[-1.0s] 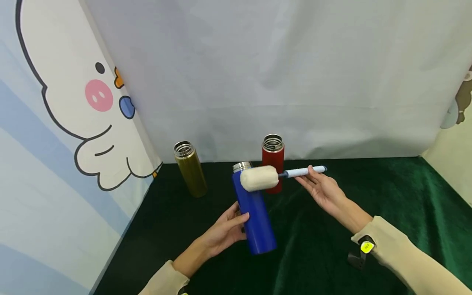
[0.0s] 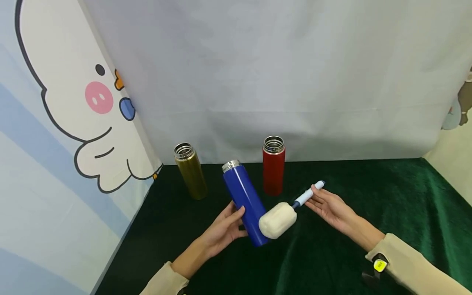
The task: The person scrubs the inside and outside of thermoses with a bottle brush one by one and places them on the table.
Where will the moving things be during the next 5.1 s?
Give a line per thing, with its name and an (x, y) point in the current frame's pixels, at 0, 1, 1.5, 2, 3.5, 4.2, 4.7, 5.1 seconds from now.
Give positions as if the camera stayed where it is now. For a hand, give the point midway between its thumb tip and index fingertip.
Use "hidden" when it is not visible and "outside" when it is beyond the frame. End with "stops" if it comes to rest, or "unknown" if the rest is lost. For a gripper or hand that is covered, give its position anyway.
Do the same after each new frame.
blue thermos: (246, 203) (244, 201) (251, 209) (247, 202) (247, 200) (254, 208) (252, 204) (258, 214)
sponge bottle brush: (294, 206) (295, 216) (281, 177) (288, 200) (299, 208) (286, 183) (296, 199) (283, 170)
left hand: (241, 197) (236, 194) (243, 201) (239, 198) (239, 195) (246, 200) (245, 198) (248, 203)
right hand: (304, 182) (304, 189) (299, 168) (302, 181) (305, 182) (305, 171) (307, 179) (301, 163)

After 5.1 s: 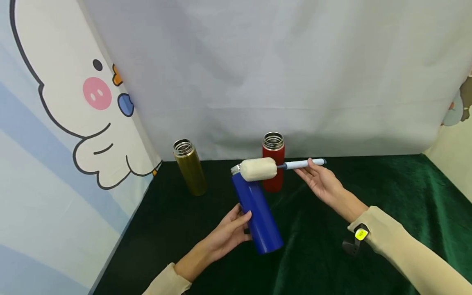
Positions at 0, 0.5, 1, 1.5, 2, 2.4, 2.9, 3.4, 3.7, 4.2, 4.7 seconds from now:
blue thermos: (257, 211) (242, 197) (251, 205) (254, 205) (253, 202) (257, 210) (248, 203) (253, 202) (253, 209) (250, 200) (253, 204)
sponge bottle brush: (282, 166) (295, 203) (287, 185) (288, 180) (300, 199) (283, 164) (297, 203) (294, 195) (285, 171) (306, 212) (291, 190)
left hand: (248, 200) (236, 190) (245, 197) (244, 196) (243, 196) (248, 201) (242, 196) (245, 197) (245, 199) (243, 196) (247, 199)
right hand: (301, 159) (305, 182) (303, 168) (307, 170) (308, 176) (302, 160) (307, 180) (305, 173) (305, 165) (313, 177) (304, 164)

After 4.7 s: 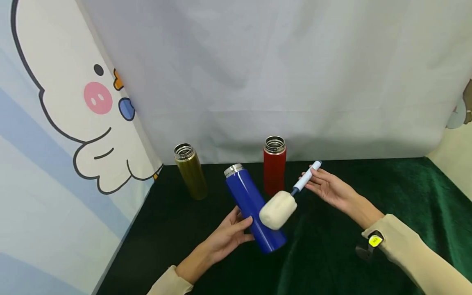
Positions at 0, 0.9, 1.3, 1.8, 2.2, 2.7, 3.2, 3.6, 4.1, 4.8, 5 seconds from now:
blue thermos: (254, 208) (250, 204) (259, 214) (254, 208) (257, 210) (252, 206) (257, 212) (248, 202) (244, 201) (243, 204) (246, 205)
sponge bottle brush: (293, 193) (303, 203) (288, 174) (299, 198) (289, 176) (301, 200) (288, 182) (304, 220) (298, 220) (308, 213) (304, 219)
left hand: (248, 203) (241, 198) (248, 206) (245, 201) (246, 202) (243, 198) (246, 202) (240, 195) (237, 194) (237, 197) (239, 198)
right hand: (305, 167) (312, 176) (308, 168) (309, 179) (309, 171) (311, 178) (307, 173) (311, 183) (313, 185) (320, 181) (317, 184)

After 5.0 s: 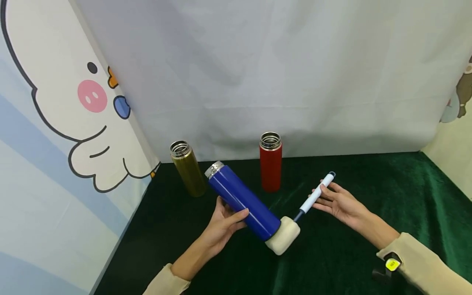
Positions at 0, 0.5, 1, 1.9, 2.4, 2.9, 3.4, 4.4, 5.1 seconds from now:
blue thermos: (243, 202) (239, 200) (227, 179) (229, 166) stops
red thermos: (271, 162) (271, 162) (271, 162) (271, 162) (271, 162) (271, 168) (259, 198) stops
sponge bottle brush: (300, 214) (303, 213) (310, 207) (325, 201) (327, 205) (327, 208) (324, 198) (281, 135) (258, 171)
left hand: (235, 194) (232, 193) (223, 177) (224, 167) (259, 169) (266, 167) (257, 194) stops
right hand: (313, 179) (316, 181) (324, 186) (335, 183) (340, 185) (340, 185) (339, 176) (291, 93) (251, 149)

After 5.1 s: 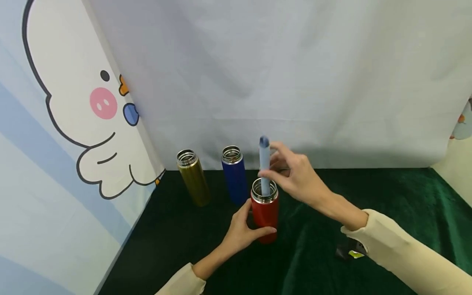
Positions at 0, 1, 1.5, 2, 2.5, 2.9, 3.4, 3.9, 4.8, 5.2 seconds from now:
sponge bottle brush: (265, 182) (287, 190) (280, 199) (290, 194) (292, 194) (287, 202) (289, 201) (287, 204) (289, 197) (314, 187)
left hand: (263, 208) (251, 217) (253, 216) (254, 219) stops
right hand: (259, 159) (307, 161) (285, 185) (310, 167) (305, 170) (301, 184) (304, 179) (296, 189) (306, 176) (338, 159)

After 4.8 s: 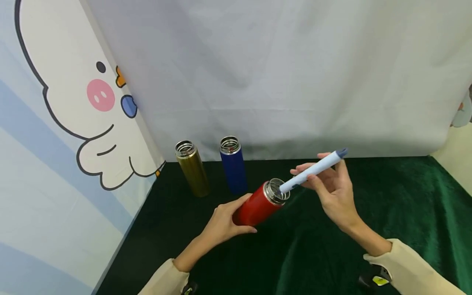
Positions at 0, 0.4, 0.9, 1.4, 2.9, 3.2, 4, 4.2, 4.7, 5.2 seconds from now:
red thermos: (260, 204) (261, 207) (262, 208) (263, 208) (263, 206) (265, 208) (267, 210) (265, 210) (267, 212) (267, 205)
sponge bottle brush: (286, 187) (311, 176) (327, 167) (311, 176) (296, 181) (303, 181) (306, 184) (316, 177) (339, 166) (355, 163)
right hand: (303, 166) (335, 148) (348, 143) (331, 153) (316, 155) (328, 151) (330, 156) (339, 150) (361, 140) (377, 138)

